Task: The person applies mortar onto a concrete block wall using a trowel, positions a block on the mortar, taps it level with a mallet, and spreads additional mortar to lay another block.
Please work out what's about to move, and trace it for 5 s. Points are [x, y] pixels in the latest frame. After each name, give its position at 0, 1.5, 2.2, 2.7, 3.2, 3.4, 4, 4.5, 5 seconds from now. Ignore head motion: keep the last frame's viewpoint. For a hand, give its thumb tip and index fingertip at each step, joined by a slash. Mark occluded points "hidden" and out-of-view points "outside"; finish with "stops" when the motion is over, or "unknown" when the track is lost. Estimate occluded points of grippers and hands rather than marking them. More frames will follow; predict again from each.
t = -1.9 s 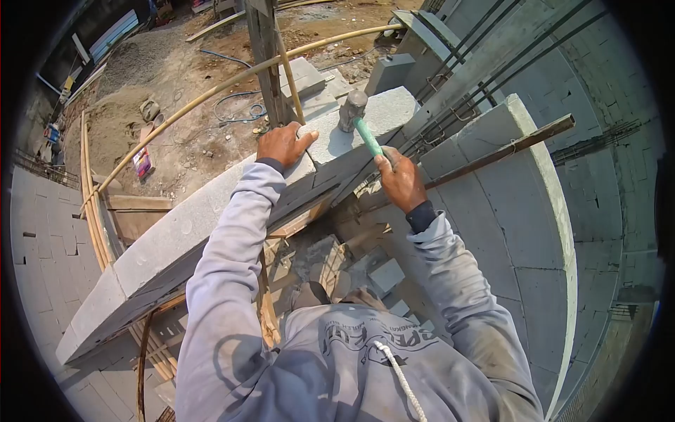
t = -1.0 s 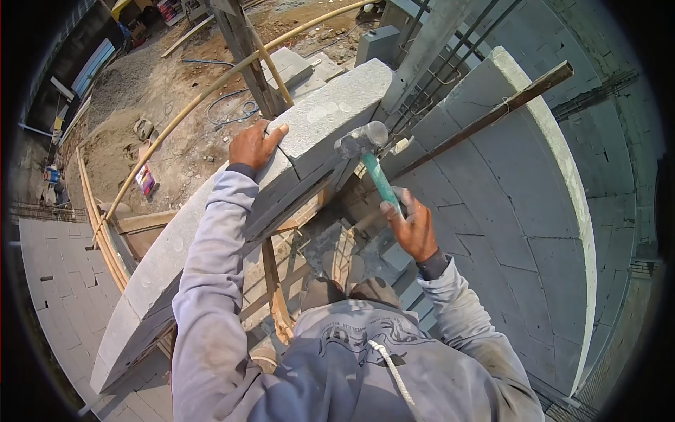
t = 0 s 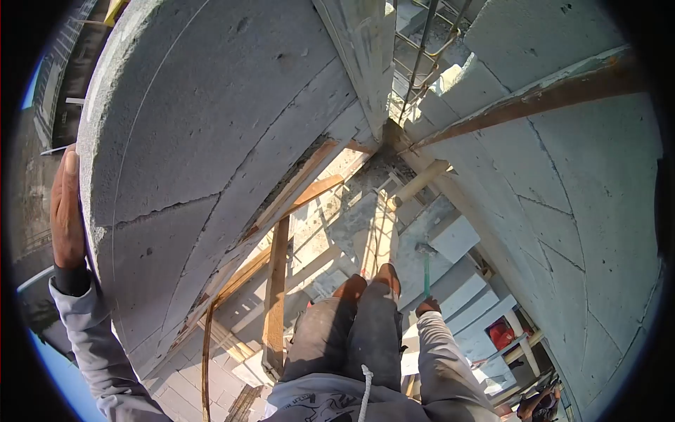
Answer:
left hand: [77, 178]/[81, 149] [160, 371]/[140, 338] unknown
right hand: [422, 305]/[432, 297] [384, 75]/[402, 77] unknown

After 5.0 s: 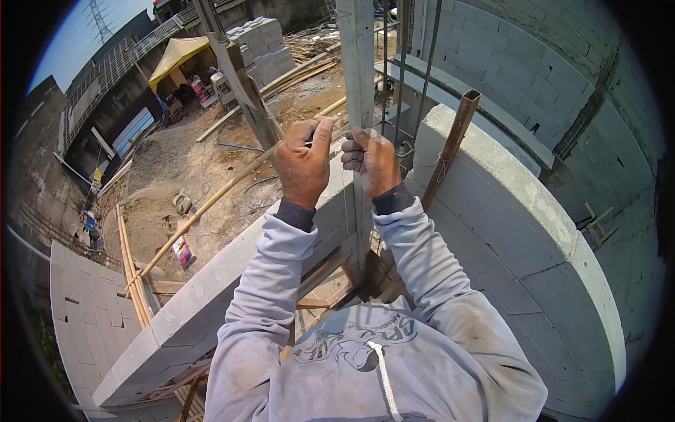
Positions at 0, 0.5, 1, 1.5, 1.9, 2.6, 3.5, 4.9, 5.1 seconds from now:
thin guide string line: [340, 137] [357, 124] [359, 89] [339, 107] [357, 107] [364, 125] [370, 132] [362, 128] [357, 124]
left hand: [327, 123]/[326, 124] [309, 98]/[311, 108] [340, 96]/[340, 102] [341, 100]/[339, 107] [345, 96]/[345, 103] [363, 135]/[358, 116] [368, 134]/[356, 124] [362, 119]/[354, 125] [359, 118]/[349, 127]
right hand: [360, 129]/[353, 136] [404, 142]/[400, 146] [370, 88]/[363, 91] [355, 106]/[341, 109] [359, 100]/[354, 108] [368, 106]/[372, 108] [388, 137]/[388, 129] [358, 156]/[360, 154] [361, 145]/[361, 144]

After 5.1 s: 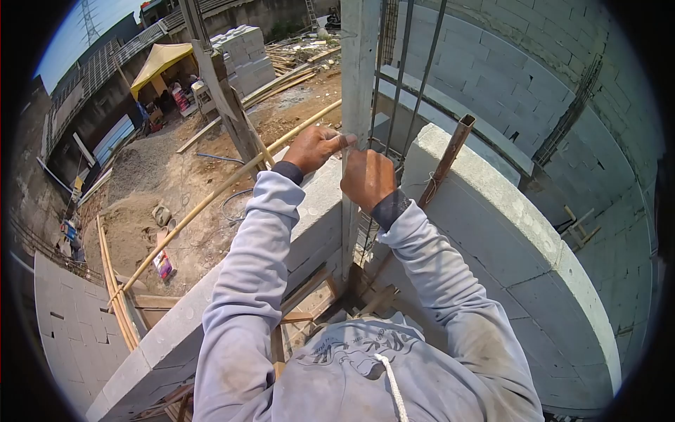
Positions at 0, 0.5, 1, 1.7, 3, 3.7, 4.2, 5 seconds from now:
left hand: [353, 140]/[341, 148] [361, 155]/[348, 144] [360, 150]/[345, 145] [183, 276]/[180, 264] outside outside outside outside
right hand: [355, 168]/[355, 167] [369, 143]/[372, 138] [371, 150]/[371, 157] [308, 340]/[302, 333] [275, 421]/[268, 415] outside outside outside

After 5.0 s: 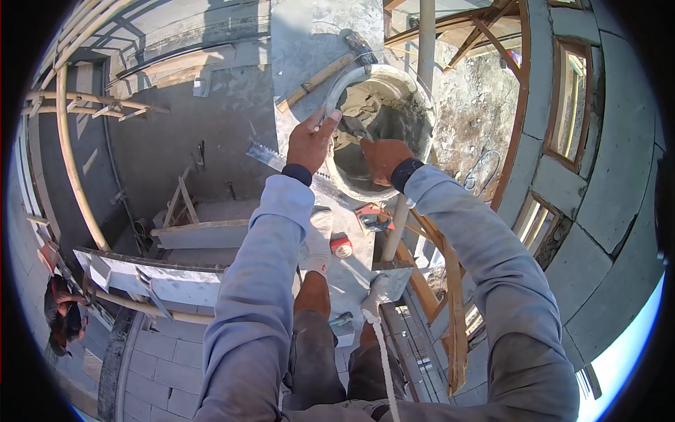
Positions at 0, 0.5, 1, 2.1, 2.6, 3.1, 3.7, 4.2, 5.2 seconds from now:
masonry trowel: [356, 129] [381, 179] [497, 388] outside outside outside outside outside [467, 421]
left hand: [338, 115]/[326, 110] [287, 119]/[282, 126] [281, 186]/[284, 170] [544, 401]/[552, 394] [476, 407]/[473, 396] [353, 398]/[342, 384] [312, 369]/[300, 356] [405, 356]/[397, 355] [472, 376]/[469, 371]
right hand: [374, 162]/[371, 149] [382, 230]/[386, 206] [471, 415]/[477, 396] outside outside outside outside outside [463, 418]/[460, 421]

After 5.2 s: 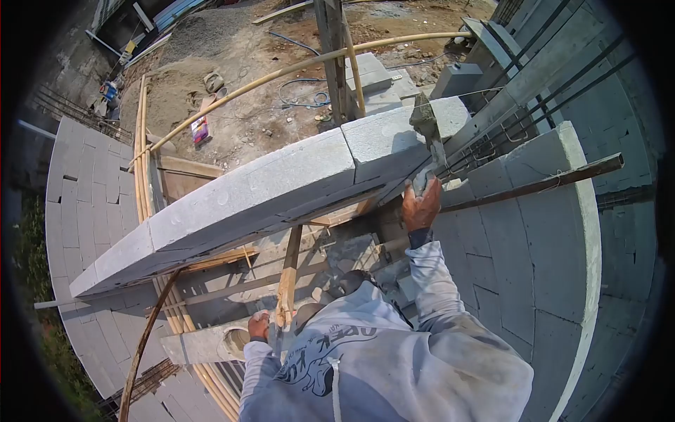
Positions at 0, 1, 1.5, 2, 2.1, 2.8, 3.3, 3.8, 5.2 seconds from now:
masonry trowel: [433, 146] [395, 215] [408, 216] [395, 210] [385, 226] [417, 204] [418, 160] [419, 122] [313, 201]
left hand: [265, 312]/[266, 311] [266, 307]/[267, 307] [222, 283]/[221, 277] [220, 205]/[207, 192] [231, 197]/[218, 186] [235, 199]/[222, 186] stops
right hand: [411, 183]/[429, 174] [385, 241]/[402, 224] [402, 246]/[404, 239] [409, 246]/[409, 225] [394, 266]/[392, 245] [432, 249]/[448, 232] [439, 192]/[447, 179] [423, 147]/[431, 140] [322, 233]/[339, 222]

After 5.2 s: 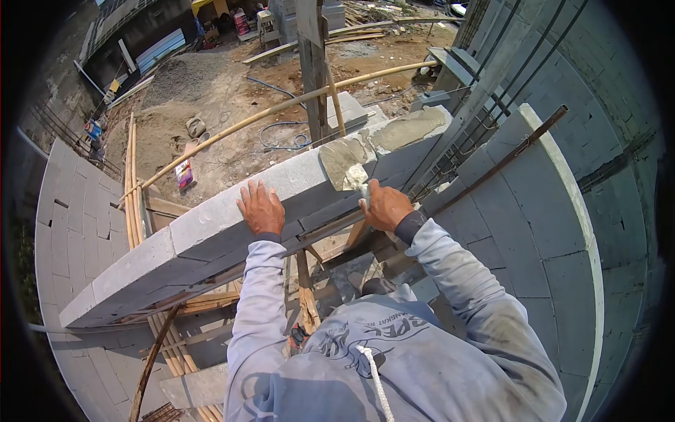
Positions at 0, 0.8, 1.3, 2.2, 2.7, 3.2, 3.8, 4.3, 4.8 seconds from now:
masonry trowel: [355, 177] [333, 218] [424, 151] [384, 178] [363, 234] [294, 282] [252, 351] [255, 375] [261, 370]
left hand: [272, 192]/[259, 182] [255, 197]/[256, 188] [256, 198]/[257, 189] [255, 198]/[257, 189] [253, 209]/[248, 201] [319, 413]/[317, 411] [286, 386]/[290, 388] [266, 388]/[272, 389] [263, 379]/[264, 382]
right hand: [365, 203]/[377, 194] [364, 239]/[367, 223] [432, 181]/[441, 173] [396, 211]/[405, 200] [394, 254]/[393, 233] [317, 273]/[305, 257] [256, 343]/[248, 333] [251, 368]/[252, 365] [263, 366]/[260, 361]

